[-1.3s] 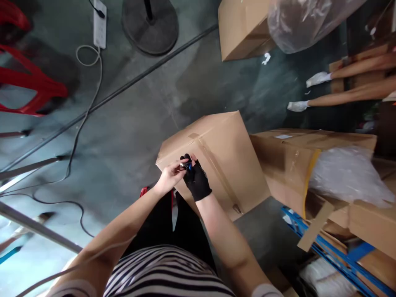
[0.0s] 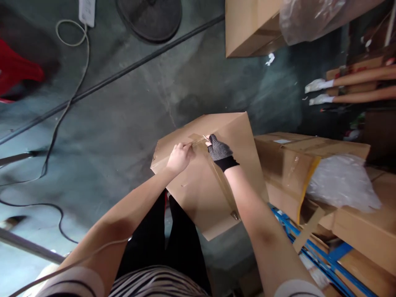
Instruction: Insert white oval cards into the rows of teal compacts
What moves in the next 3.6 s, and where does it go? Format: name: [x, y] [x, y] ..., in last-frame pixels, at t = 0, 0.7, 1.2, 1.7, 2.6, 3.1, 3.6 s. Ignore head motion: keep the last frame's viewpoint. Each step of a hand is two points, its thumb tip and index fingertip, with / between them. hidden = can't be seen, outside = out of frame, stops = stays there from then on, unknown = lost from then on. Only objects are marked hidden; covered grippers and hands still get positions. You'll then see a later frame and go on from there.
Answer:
small blue-handled cutter: [207, 140] [199, 135] [202, 135] [214, 138] [244, 163] [245, 233] hidden
left hand: [189, 152]/[193, 144] [197, 145]/[198, 150] [198, 153]/[200, 156] unknown
right hand: [206, 142]/[205, 139] [199, 134]/[200, 136] [203, 135]/[203, 136] [217, 137]/[213, 139] [248, 160]/[244, 158] [247, 231]/[244, 230] unknown

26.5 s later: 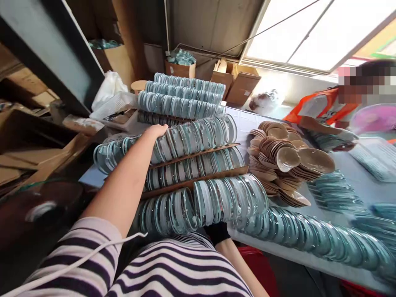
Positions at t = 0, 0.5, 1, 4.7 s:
row of teal compacts: hidden [187, 194] [180, 181] [189, 180]

